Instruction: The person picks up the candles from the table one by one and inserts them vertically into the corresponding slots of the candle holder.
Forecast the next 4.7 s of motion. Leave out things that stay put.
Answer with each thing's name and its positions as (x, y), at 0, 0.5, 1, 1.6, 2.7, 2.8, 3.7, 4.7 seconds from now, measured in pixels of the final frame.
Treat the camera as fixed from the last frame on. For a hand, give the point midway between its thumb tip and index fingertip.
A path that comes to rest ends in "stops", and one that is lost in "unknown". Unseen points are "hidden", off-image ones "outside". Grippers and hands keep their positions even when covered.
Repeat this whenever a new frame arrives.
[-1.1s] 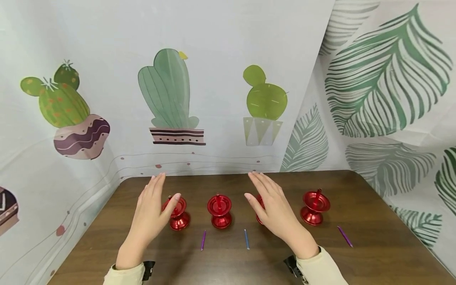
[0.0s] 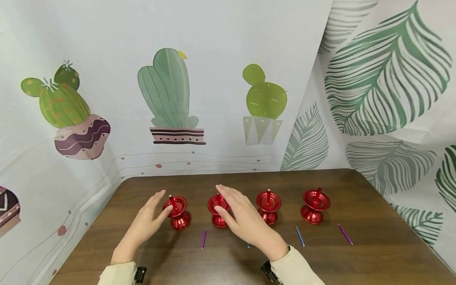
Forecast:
purple candle: (204, 239) (204, 239) (204, 239) (204, 239) (204, 239) (204, 239) hidden (193, 237)
left hand: (168, 200) (173, 205) stops
right hand: (217, 200) (205, 210) (196, 220) (197, 227) (200, 239) (200, 241) (205, 241) (204, 241)

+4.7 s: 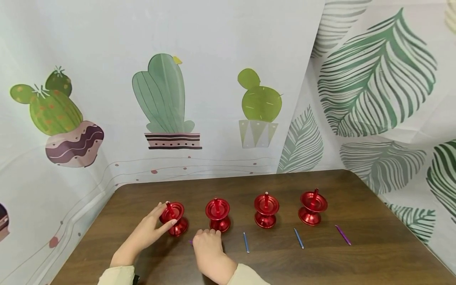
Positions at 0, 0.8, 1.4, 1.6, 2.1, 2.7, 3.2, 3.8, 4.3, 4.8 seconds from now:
purple candle: (192, 242) (185, 220) (178, 204) (174, 198) (170, 194) (168, 194) stops
right hand: (202, 247) (194, 230) (180, 209) (175, 204) (167, 197) (167, 198) (164, 198) (166, 202) (176, 215) (188, 212)

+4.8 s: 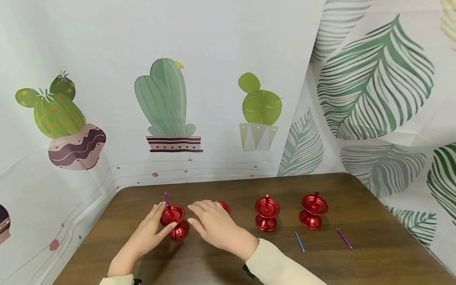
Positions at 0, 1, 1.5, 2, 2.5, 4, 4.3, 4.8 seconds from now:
blue candle: (245, 241) (245, 241) (245, 241) (245, 241) (245, 241) (245, 241) (241, 243) (235, 247)
left hand: (171, 213) (198, 213) (211, 210) (216, 209) (218, 211) unknown
right hand: (189, 215) (220, 206) (232, 211) (237, 217) (237, 227) (246, 247) stops

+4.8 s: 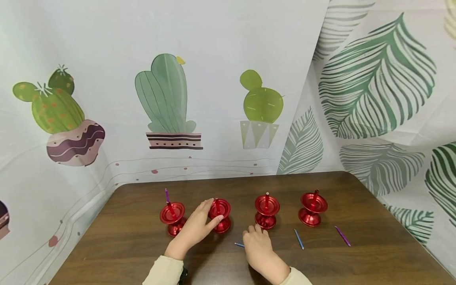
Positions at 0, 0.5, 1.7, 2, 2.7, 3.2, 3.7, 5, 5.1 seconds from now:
blue candle: (240, 245) (240, 241) (223, 195) (218, 188) (215, 189) stops
right hand: (249, 244) (250, 243) (226, 202) (220, 196) (217, 196) (216, 198) (218, 199) (215, 197) (215, 197)

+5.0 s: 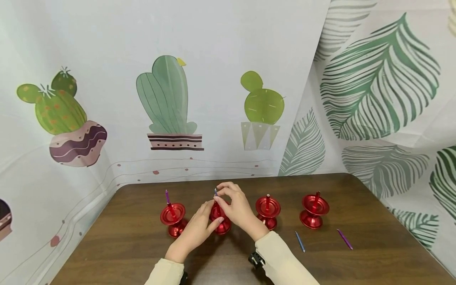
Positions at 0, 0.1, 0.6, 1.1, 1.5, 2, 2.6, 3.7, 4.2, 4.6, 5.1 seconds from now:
left hand: (219, 211) (219, 211) (217, 211) (216, 211) (237, 207) (258, 202) (268, 204) (270, 208) stops
right hand: (215, 198) (215, 198) (219, 195) (231, 197) (247, 198) (272, 205) (285, 215) (298, 239) (299, 247) stops

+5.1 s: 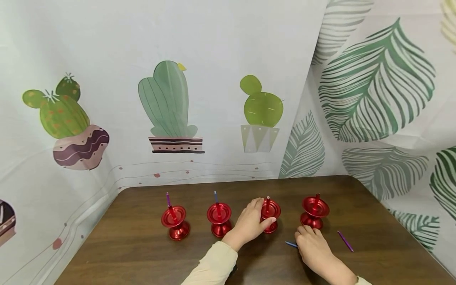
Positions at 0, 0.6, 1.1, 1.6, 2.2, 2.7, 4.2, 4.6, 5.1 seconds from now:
blue candle: (292, 245) (293, 228) (279, 201) (272, 186) (267, 187) (270, 191) stops
left hand: (270, 210) (270, 210) (270, 210) (270, 210) (270, 210) (270, 210) (270, 212) (277, 217) (298, 213)
right hand: (301, 248) (302, 234) (284, 209) (272, 192) (269, 195) (271, 197) (277, 203) (283, 208) (308, 209)

